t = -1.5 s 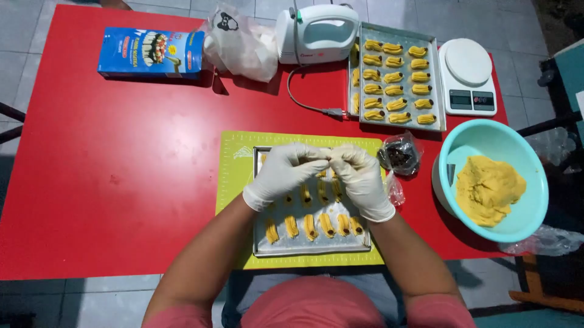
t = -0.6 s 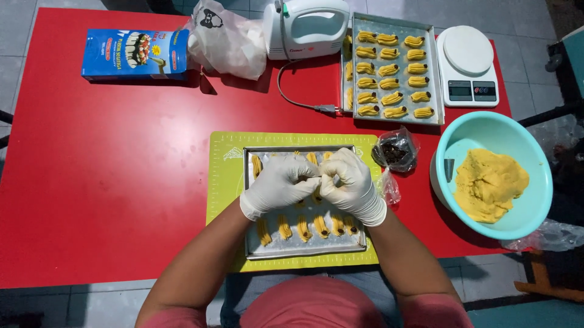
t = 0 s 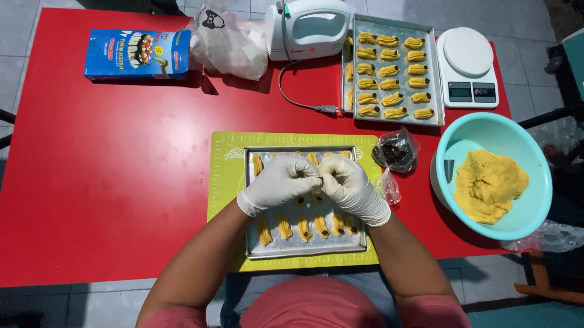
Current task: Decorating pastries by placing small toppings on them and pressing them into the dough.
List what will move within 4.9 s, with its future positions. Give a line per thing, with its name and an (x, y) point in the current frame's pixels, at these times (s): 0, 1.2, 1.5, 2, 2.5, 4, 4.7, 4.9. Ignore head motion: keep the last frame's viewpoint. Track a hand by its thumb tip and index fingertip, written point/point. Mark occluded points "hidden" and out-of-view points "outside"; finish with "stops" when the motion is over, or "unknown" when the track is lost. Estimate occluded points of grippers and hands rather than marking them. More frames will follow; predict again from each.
small dark chocolate chip: (321, 179) hidden hidden (274, 135) (255, 122) stops
left hand: (319, 185)/(319, 188) (312, 183)/(306, 187) (309, 180)/(302, 186) (271, 139)/(272, 143) (259, 124)/(255, 129) (250, 122)/(247, 132) stops
right hand: (321, 172)/(321, 183) (312, 173)/(317, 181) (313, 172)/(317, 181) (319, 164)/(320, 159) (308, 169)/(313, 174) (311, 171)/(310, 162) (319, 167)/(310, 164) (312, 168)/(308, 164)

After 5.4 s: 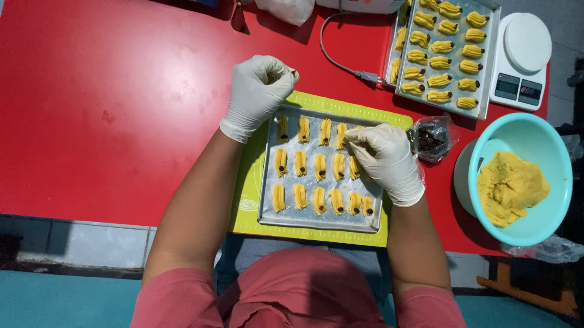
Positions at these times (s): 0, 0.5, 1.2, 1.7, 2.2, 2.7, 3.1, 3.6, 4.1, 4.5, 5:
small dark chocolate chip: (294, 72) (294, 73) (294, 73) (321, 102) (344, 146) (351, 141) (347, 146) (345, 146) hidden hidden hidden
left hand: (291, 76)/(288, 86) (293, 75)/(288, 86) (294, 76)/(288, 88) (320, 108)/(322, 110) (337, 148)/(337, 151) (348, 146)/(348, 149) (341, 148)/(335, 154) (341, 147)/(334, 154) (344, 144)/(343, 147) (347, 143)/(345, 146) (274, 58)/(265, 78)
right hand: (349, 141)/(348, 135) (345, 143)/(350, 138) (346, 139)/(350, 137) (385, 124)/(390, 118) (343, 149)/(347, 141) (350, 141)/(351, 134) (347, 146)/(348, 143) (347, 146)/(347, 141) (349, 144)/(346, 141) (347, 142)/(349, 139) (437, 135)/(434, 132)

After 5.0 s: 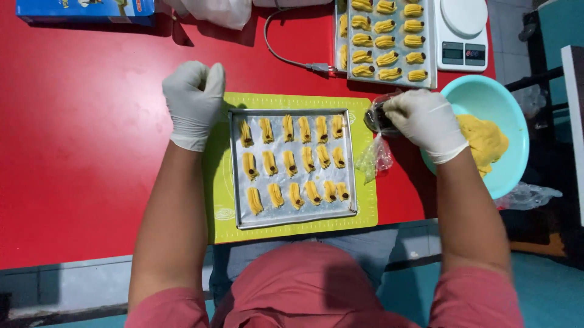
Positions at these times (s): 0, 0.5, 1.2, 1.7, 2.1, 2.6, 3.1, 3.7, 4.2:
right hand: (391, 111)/(388, 109) (383, 111)/(381, 105) (382, 112)/(374, 106) (388, 106)/(383, 101) (385, 114)/(387, 108) (386, 123)/(384, 114) (376, 133)/(380, 118) (374, 137)/(380, 125) (380, 125)/(377, 121)

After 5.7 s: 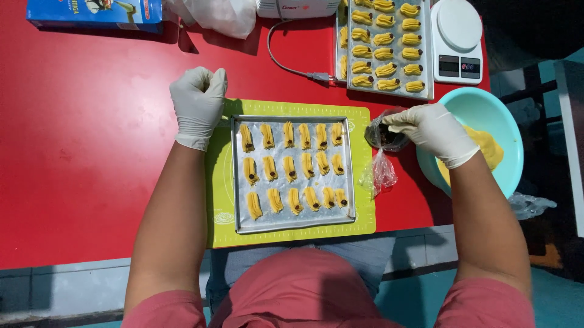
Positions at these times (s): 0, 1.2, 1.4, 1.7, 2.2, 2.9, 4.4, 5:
left hand: (221, 71)/(217, 89) (219, 70)/(205, 96) stops
right hand: (392, 131)/(387, 124) (388, 124)/(391, 117) (347, 166)/(348, 157) (284, 202)/(286, 201) (274, 204)/(280, 203) (274, 207)/(280, 203) (278, 207)/(281, 207) (276, 209)/(283, 207)

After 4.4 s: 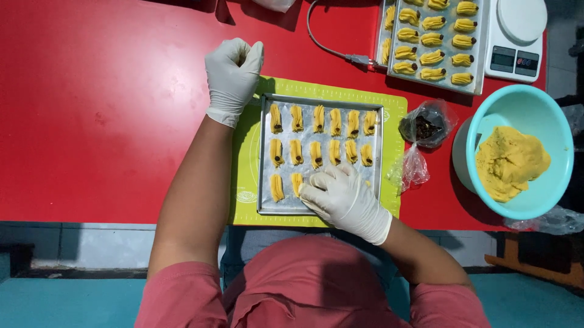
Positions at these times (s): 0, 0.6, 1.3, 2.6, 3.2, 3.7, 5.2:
clear plastic bag of chocolate chips: (426, 127) (426, 127) (426, 127) (424, 133) (418, 136) (431, 136) (427, 135)
right hand: (303, 192)/(307, 193) (302, 194)/(309, 193) (429, 129)/(428, 122) (428, 120)/(416, 108) (407, 156)/(407, 116) (423, 152)/(431, 116) (406, 152)/(420, 130)

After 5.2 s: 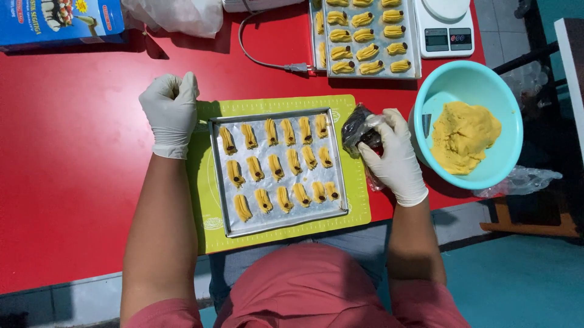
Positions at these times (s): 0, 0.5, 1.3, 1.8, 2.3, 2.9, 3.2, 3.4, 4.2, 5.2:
right hand: (359, 148)/(367, 124) (360, 151)/(367, 131) (369, 139)/(367, 132) (362, 142)/(366, 134) (366, 141)/(368, 134) (362, 143)/(364, 135) (365, 140)/(367, 134) (361, 141)/(362, 132) (368, 135)/(366, 133) (371, 136)/(370, 131)

